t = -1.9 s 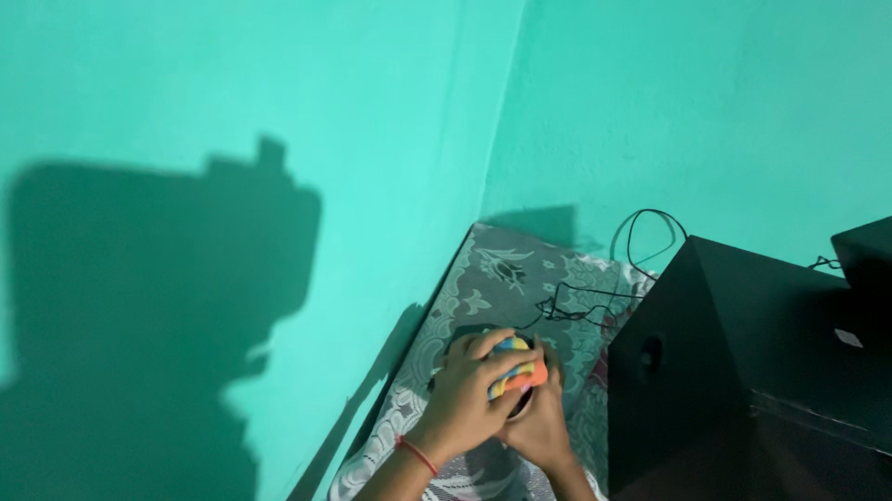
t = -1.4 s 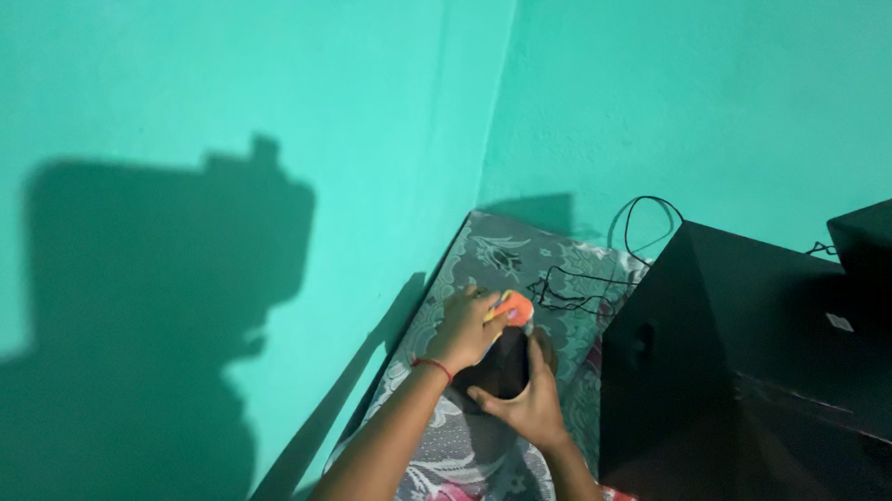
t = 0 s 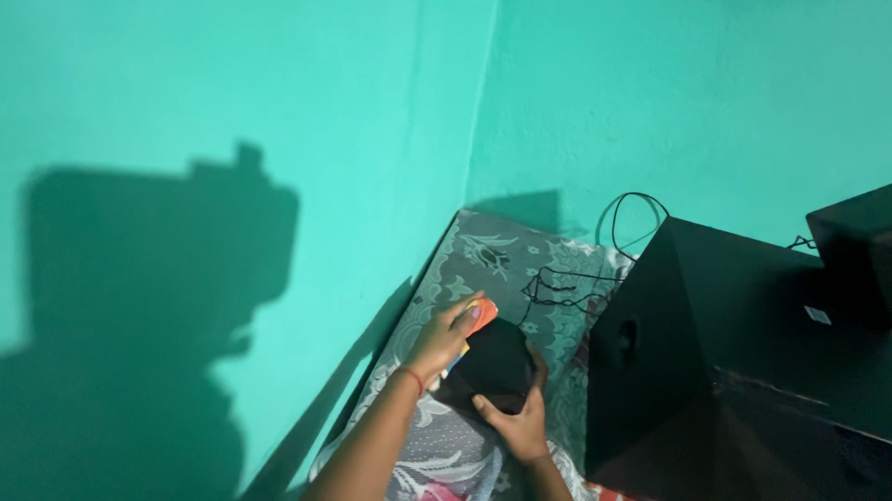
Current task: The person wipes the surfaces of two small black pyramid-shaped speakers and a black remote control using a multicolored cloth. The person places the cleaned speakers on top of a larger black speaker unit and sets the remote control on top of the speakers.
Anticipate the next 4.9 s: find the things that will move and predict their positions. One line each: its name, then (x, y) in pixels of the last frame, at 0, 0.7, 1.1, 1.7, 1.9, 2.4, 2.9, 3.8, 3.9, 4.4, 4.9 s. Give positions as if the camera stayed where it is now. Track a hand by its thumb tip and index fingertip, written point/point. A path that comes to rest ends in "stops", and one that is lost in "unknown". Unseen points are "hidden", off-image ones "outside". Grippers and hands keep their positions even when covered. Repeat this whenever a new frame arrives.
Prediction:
small black pyramid-shaped speaker: (492, 366) (496, 366) (500, 356) (502, 347) (504, 343) (498, 327) (508, 348) (510, 367) (507, 367) (490, 371) (490, 365)
multicolored cloth: (474, 323) (453, 316) (456, 337) (452, 335) (462, 341) (499, 370) (472, 333) (504, 332) (504, 339) (473, 315) (508, 338)
left hand: (475, 313)/(480, 300) (459, 321)/(457, 293) (455, 348)/(465, 325) (465, 347)/(447, 312) (471, 368)/(463, 329) (494, 419)/(507, 370) (469, 366)/(475, 329) (493, 351)/(509, 326) (492, 366)/(514, 342) (470, 333)/(472, 298) (486, 358)/(516, 333)
right hand: (476, 398)/(524, 347) (509, 348)/(499, 349) (512, 336)/(495, 344) (507, 326)/(487, 330) (512, 329)/(496, 331) (519, 317)/(500, 324) (515, 332)/(490, 341) (554, 349)/(496, 343) (555, 350)/(495, 339) (521, 360)/(507, 356) (477, 387)/(522, 355)

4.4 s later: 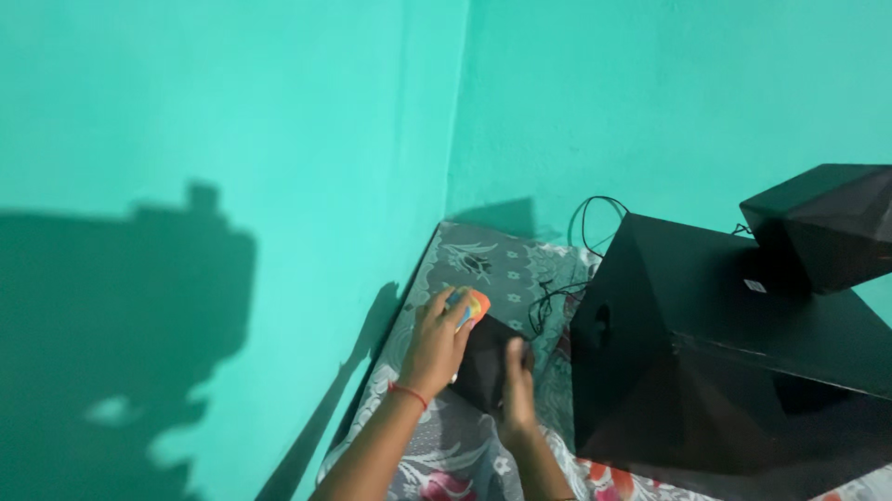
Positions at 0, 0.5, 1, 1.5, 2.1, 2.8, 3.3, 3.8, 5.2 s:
small black pyramid-shaped speaker: (486, 359) (486, 354) (488, 356) (475, 349) (480, 331) (484, 327) (485, 335) (492, 338) (495, 347)
multicolored cloth: (470, 308) (502, 324) (509, 322) (509, 335) (509, 345) (504, 343) (488, 378) (449, 337) (432, 352)
left hand: (468, 324)/(467, 292) (484, 344)/(508, 319) (501, 339)/(521, 322) (495, 365)/(529, 347) (499, 380)/(525, 362) (483, 372)/(511, 347) (466, 411)/(496, 385) (432, 361)/(454, 335) (435, 324)/(435, 316)
right hand: (514, 345)/(501, 345) (477, 373)/(514, 343) (469, 392)/(514, 348) (463, 394)/(508, 353) (499, 377)/(490, 355) (525, 330)/(488, 336) (524, 330)/(487, 332) (528, 330)/(494, 346) (555, 343)/(525, 337)

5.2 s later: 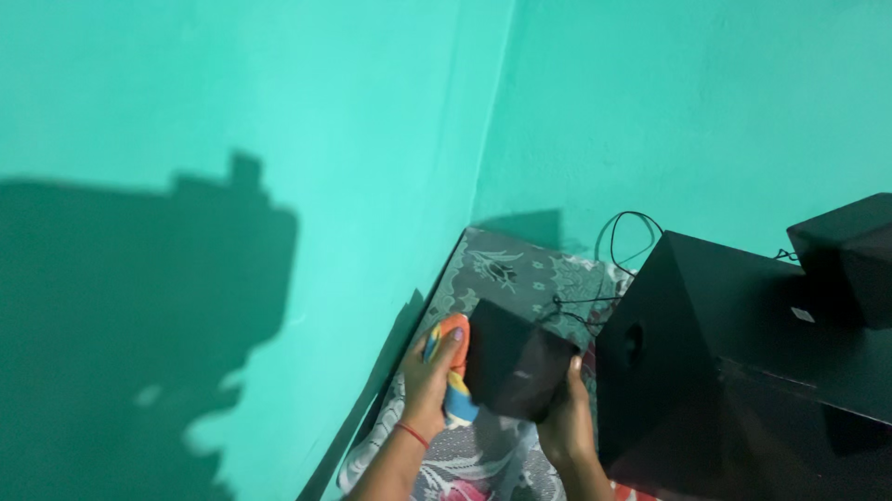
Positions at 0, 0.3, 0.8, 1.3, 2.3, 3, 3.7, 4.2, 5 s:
small black pyramid-shaped speaker: (517, 362) (528, 364) (583, 386) (588, 385) (570, 342) (587, 321) (713, 278) (841, 299) outside
multicolored cloth: (452, 362) (478, 372) (543, 371) (529, 317) (510, 292) (461, 384) stops
left hand: (459, 335)/(458, 327) (487, 354)/(477, 333) (544, 405)/(545, 354) (531, 340)/(524, 302) (522, 323)/(518, 281) (486, 349)/(515, 343) (701, 332)/(633, 256) (888, 295)/(792, 230) outside/(810, 248)
right hand: (579, 363)/(547, 353) (553, 369)/(553, 371) (634, 386)/(583, 364) (630, 394)/(592, 369) (608, 353)/(553, 330) (531, 366)/(643, 331) (746, 323)/(729, 278) outside/(850, 279) outside

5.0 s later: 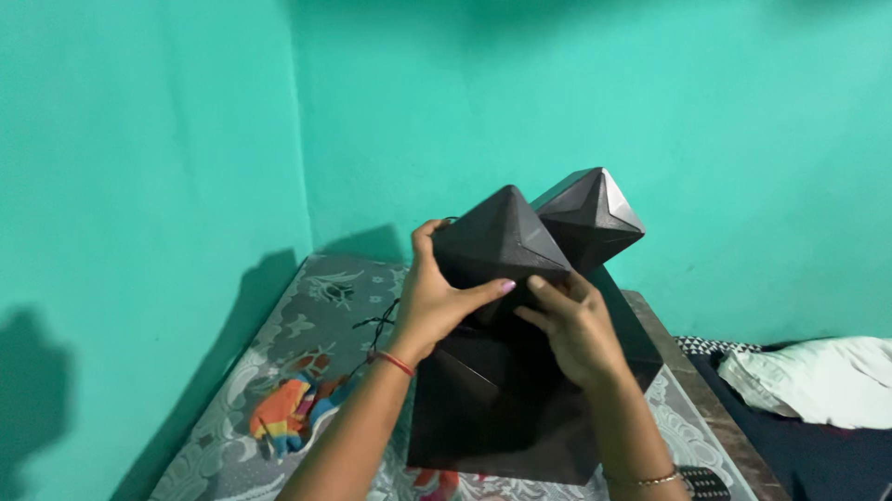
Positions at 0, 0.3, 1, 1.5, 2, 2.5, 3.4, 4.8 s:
multicolored cloth: (290, 411) (290, 411) (290, 411) (290, 411) (290, 411) (328, 397) (449, 443) (586, 410)
black remote control: (700, 484) (700, 484) (700, 484) (700, 484) (700, 484) (700, 484) (653, 465) (623, 438)
left hand: (507, 286)/(443, 221) (504, 280)/(445, 221) (504, 284)/(439, 217) (504, 282)/(435, 217) (358, 323)/(333, 300) (321, 426)/(298, 389) (489, 475)/(456, 457) (610, 476)/(643, 423)
right hand: (538, 277)/(534, 259) (520, 285)/(536, 238) (517, 287)/(525, 235) (517, 279)/(523, 247) (379, 378)/(428, 319) (379, 462)/(370, 425) outside/(654, 442) (665, 400)/(629, 401)

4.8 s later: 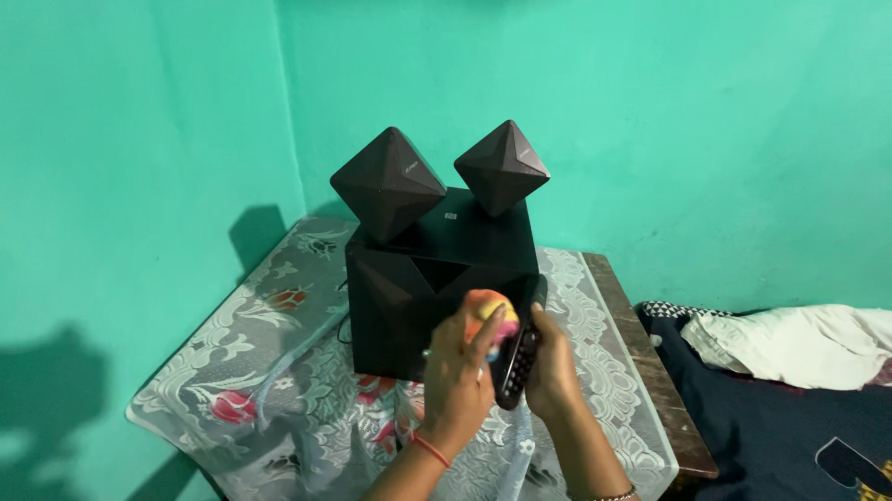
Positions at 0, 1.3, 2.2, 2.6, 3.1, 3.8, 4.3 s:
multicolored cloth: (486, 321) (495, 304) (504, 309) (487, 330) (471, 350) (490, 331) (495, 341)
black remote control: (520, 348) (529, 366) (533, 293) (489, 332) (542, 321) (571, 309) (573, 320)
left hand: (480, 357)/(493, 305) (506, 319)/(487, 267) (514, 338)/(492, 281) (497, 317)/(512, 315) (466, 317)/(496, 325) (514, 336)/(502, 302) (523, 345)/(511, 317)
right hand: (541, 307)/(516, 311) (511, 325)/(518, 276) (532, 318)/(520, 276) (501, 360)/(493, 288) (592, 315)/(549, 259) (588, 283)/(577, 281) (621, 290)/(566, 285)

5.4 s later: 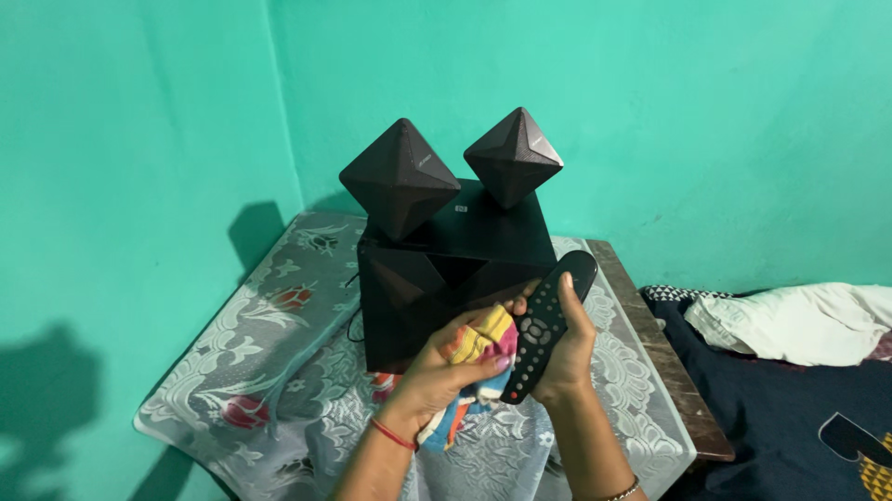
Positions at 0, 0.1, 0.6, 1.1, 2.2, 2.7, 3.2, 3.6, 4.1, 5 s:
multicolored cloth: (478, 354) (478, 357) (467, 348) (477, 349) (461, 317) (470, 321) (483, 312) (474, 321) (452, 320) (464, 314)
black remote control: (546, 327) (547, 326) (520, 321) (547, 307) (536, 311) (519, 325) (510, 332) (504, 344) (487, 352) (489, 381)
left hand: (504, 362)/(504, 314) (501, 370)/(503, 315) (494, 330)/(489, 314) (498, 369)/(492, 301) (468, 333)/(439, 271) (490, 309)/(476, 296) (510, 346)/(486, 269) (499, 344)/(477, 285) (461, 334)/(462, 286) (487, 302)/(470, 285)
right hand: (572, 276)/(532, 293) (573, 275)/(531, 291) (544, 270)/(505, 297) (573, 257)/(534, 277) (598, 272)/(529, 274) (572, 281)/(511, 285) (541, 281)/(479, 283) (536, 289)/(480, 283) (523, 283)/(463, 292) (509, 326)/(474, 336)

